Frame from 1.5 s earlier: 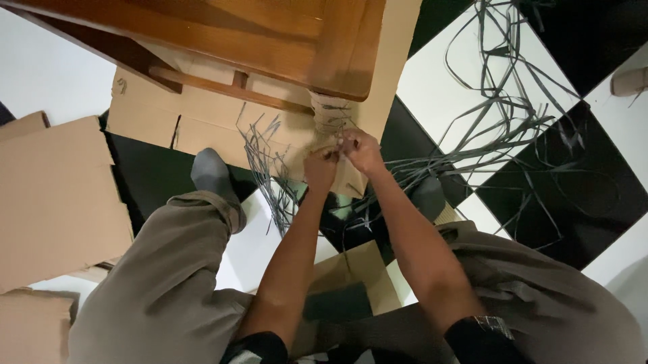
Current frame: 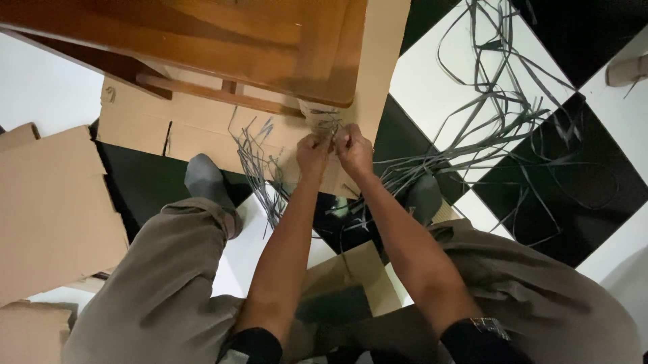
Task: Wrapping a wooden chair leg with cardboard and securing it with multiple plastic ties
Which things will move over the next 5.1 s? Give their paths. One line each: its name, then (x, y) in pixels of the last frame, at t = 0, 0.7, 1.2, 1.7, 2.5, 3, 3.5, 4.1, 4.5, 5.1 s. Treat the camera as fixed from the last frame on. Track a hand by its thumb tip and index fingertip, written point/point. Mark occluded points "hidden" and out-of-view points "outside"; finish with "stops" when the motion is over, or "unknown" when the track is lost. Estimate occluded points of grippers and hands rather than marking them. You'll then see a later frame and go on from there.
single gray plastic tie: (332, 135) (331, 137) (332, 139) (334, 137) (336, 133) (336, 133) (333, 130) (332, 139) (326, 124) (326, 124)
left hand: (327, 137)/(325, 149) (326, 137)/(328, 144) (328, 141)/(327, 142) (331, 138)/(322, 142) (334, 136)/(334, 140) (334, 136)/(332, 135) (329, 129)/(328, 133) (334, 148)/(332, 146) (306, 149)/(303, 147) (270, 164)/(239, 159)
right hand: (340, 133)/(343, 135) (333, 141)/(331, 140) (336, 142)/(333, 140) (338, 140)/(337, 139) (341, 141)/(347, 148) (342, 144)/(343, 148) (336, 146)/(337, 150) (340, 159)/(341, 162) (344, 165)/(345, 166) (347, 171)/(349, 172)

